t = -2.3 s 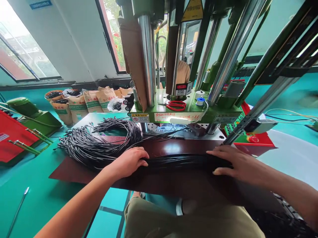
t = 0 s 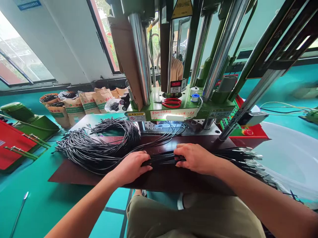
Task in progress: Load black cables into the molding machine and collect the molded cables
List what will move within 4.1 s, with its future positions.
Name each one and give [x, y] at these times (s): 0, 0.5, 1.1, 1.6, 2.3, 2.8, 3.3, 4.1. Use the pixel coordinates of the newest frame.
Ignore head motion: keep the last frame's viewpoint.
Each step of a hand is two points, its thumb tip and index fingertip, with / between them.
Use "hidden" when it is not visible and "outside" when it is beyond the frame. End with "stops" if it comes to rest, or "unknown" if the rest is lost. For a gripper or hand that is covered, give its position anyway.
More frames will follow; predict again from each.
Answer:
large bundle of black cables: [158, 159] [160, 158] [160, 153] [154, 158] stops
small bunch of black cables with metal plugs: hidden hidden hidden [207, 175] [225, 172] [219, 168] [216, 166] [208, 173]
left hand: [153, 168]/[149, 165] [151, 158]/[150, 160] [153, 156]/[147, 163] [228, 196]/[215, 188] [247, 184]/[235, 173] [240, 182]/[225, 172] [220, 167]/[220, 160] [219, 164]/[210, 162]
right hand: [178, 164]/[179, 162] [181, 160]/[179, 159] [249, 147]/[234, 142] [252, 154]/[231, 153] [243, 144]/[231, 141] [232, 141]/[225, 138] [234, 137]/[230, 140] [211, 137]/[212, 128]

